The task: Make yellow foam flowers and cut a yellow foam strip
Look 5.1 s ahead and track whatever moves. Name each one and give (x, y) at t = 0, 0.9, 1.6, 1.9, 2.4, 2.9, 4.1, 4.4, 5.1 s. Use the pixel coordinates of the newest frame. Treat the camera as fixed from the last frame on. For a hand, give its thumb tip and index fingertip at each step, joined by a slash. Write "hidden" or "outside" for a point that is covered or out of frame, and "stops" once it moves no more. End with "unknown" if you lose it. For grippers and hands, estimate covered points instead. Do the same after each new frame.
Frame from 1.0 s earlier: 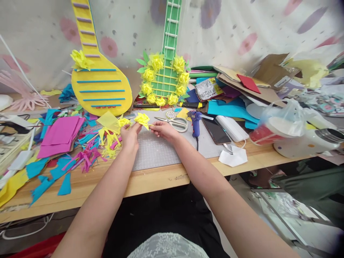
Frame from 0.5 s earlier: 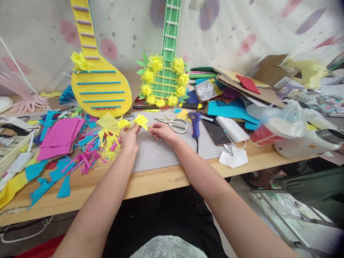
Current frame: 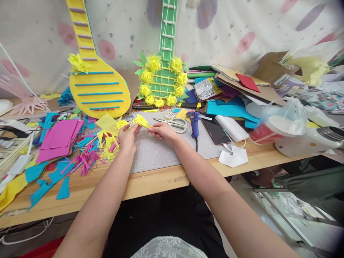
yellow foam flower: (141, 121) (141, 122) (139, 121) (134, 120) (148, 126) (153, 120) (150, 122) stops
thin wooden stick: (149, 128) (149, 127) (148, 130) (154, 129) hidden hidden (157, 117) (156, 117) hidden
left hand: (137, 124)/(129, 125) (138, 125)/(127, 128) (136, 124)/(126, 126) (131, 122)/(121, 125) (146, 125)/(135, 124) (146, 126)/(148, 126) (147, 127)/(147, 126) (148, 129)/(148, 124) (146, 127)/(142, 123)
right hand: (146, 129)/(148, 132) (145, 130)/(148, 135) (146, 133)/(153, 132) (156, 127)/(158, 129) (148, 123)/(158, 126) (153, 117)/(162, 122) (151, 121)/(157, 123) stops

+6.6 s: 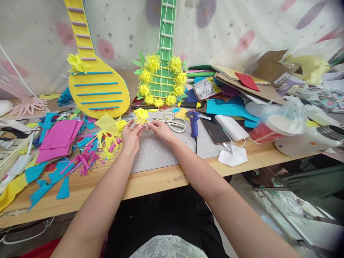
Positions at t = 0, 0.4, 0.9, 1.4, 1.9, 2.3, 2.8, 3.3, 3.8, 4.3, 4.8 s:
thin wooden stick: (147, 123) (144, 125) (143, 128) stops
left hand: (141, 125)/(133, 120) (137, 125)/(127, 125) (136, 121)/(128, 128) (136, 120)/(130, 125) (137, 123)/(129, 125) (136, 124)/(125, 126) (138, 124)/(128, 125) (137, 125)/(125, 126) (136, 124)/(124, 127) (135, 125)/(123, 127) (140, 126)/(126, 125)
right hand: (145, 122)/(149, 129) (144, 128)/(147, 128) (143, 126)/(145, 132) (140, 130)/(146, 133) (144, 128)/(145, 133) (142, 130)/(146, 131) (142, 132)/(147, 131) (142, 133)/(146, 133) (143, 132)/(146, 134) stops

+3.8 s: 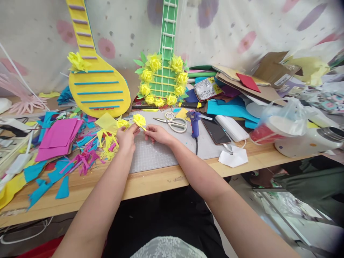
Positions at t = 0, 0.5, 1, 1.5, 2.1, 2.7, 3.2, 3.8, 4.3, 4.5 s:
yellow foam flower: (140, 120) (139, 121) (141, 120) (141, 120) (141, 120) (138, 119) (142, 121) (151, 118) stops
thin wooden stick: (144, 129) (143, 129) (144, 128) (145, 128) (144, 128) (144, 132) (152, 120) (159, 114) stops
left hand: (137, 124)/(124, 126) (135, 124)/(124, 127) (140, 126)/(127, 124) (140, 125)/(128, 125) (138, 124)/(127, 125) (134, 123)/(123, 124) (139, 124)/(130, 124) (147, 125)/(146, 125) stops
right hand: (143, 132)/(146, 134) (144, 133)/(145, 136) (145, 132)/(145, 136) (145, 132)/(144, 136) (144, 131)/(145, 135) (143, 140)/(148, 137) (150, 124)/(154, 125) (151, 119)/(159, 122) stops

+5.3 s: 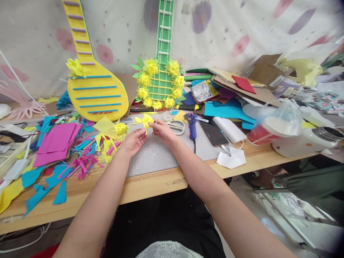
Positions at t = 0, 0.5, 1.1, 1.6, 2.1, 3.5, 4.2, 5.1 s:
yellow foam flower: (147, 121) (147, 122) (146, 124) (148, 120) (148, 120) (139, 118) (142, 119) (138, 119)
thin wooden stick: (155, 118) (155, 117) (156, 117) (158, 116) (159, 116) (157, 112) (146, 127) (141, 130)
left hand: (145, 130)/(143, 128) (145, 132)/(144, 131) (145, 131)/(140, 129) (145, 131)/(144, 128) (146, 129)/(142, 124) (137, 127)/(134, 124) (141, 128)/(136, 120) (135, 127)/(129, 128)
right hand: (148, 124)/(151, 125) (149, 125)/(151, 123) (149, 127)/(152, 124) (150, 124)/(153, 122) (151, 123)/(153, 122) (154, 115)/(155, 121) (145, 127)/(150, 131) (141, 130)/(146, 132)

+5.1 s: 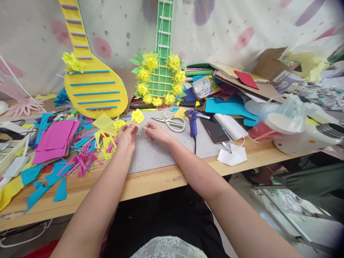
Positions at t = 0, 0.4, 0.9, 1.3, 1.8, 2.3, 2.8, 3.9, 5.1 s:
right hand: (140, 127)/(146, 129) (140, 128)/(145, 131) (139, 126)/(142, 132) (139, 127)/(145, 130) (142, 126)/(143, 132) (141, 126)/(142, 129) (140, 130)/(142, 133) (137, 135)/(140, 136) (138, 132)/(140, 134)

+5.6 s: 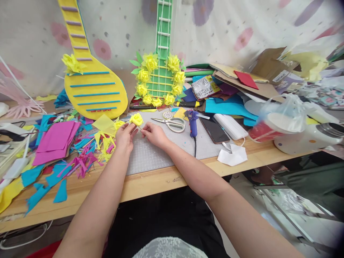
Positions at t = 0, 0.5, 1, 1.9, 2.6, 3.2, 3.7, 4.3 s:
yellow foam flower: (137, 120) (136, 121) (137, 121) (133, 120) (142, 124) (152, 129) stops
thin wooden stick: (140, 129) (140, 130) (140, 130) (139, 131) (150, 115) (153, 112) (155, 113) (157, 114)
left hand: (134, 124)/(128, 124) (133, 126)/(122, 128) (133, 125)/(124, 125) (130, 125)/(122, 126) (137, 127)/(130, 124) (140, 126)/(131, 124) (156, 138)/(147, 123) (154, 130)/(147, 117)
right hand: (141, 131)/(144, 133) (140, 132)/(142, 135) (141, 132)/(143, 135) (143, 134)/(146, 134) (142, 126)/(152, 124) (148, 117)/(155, 121) unknown

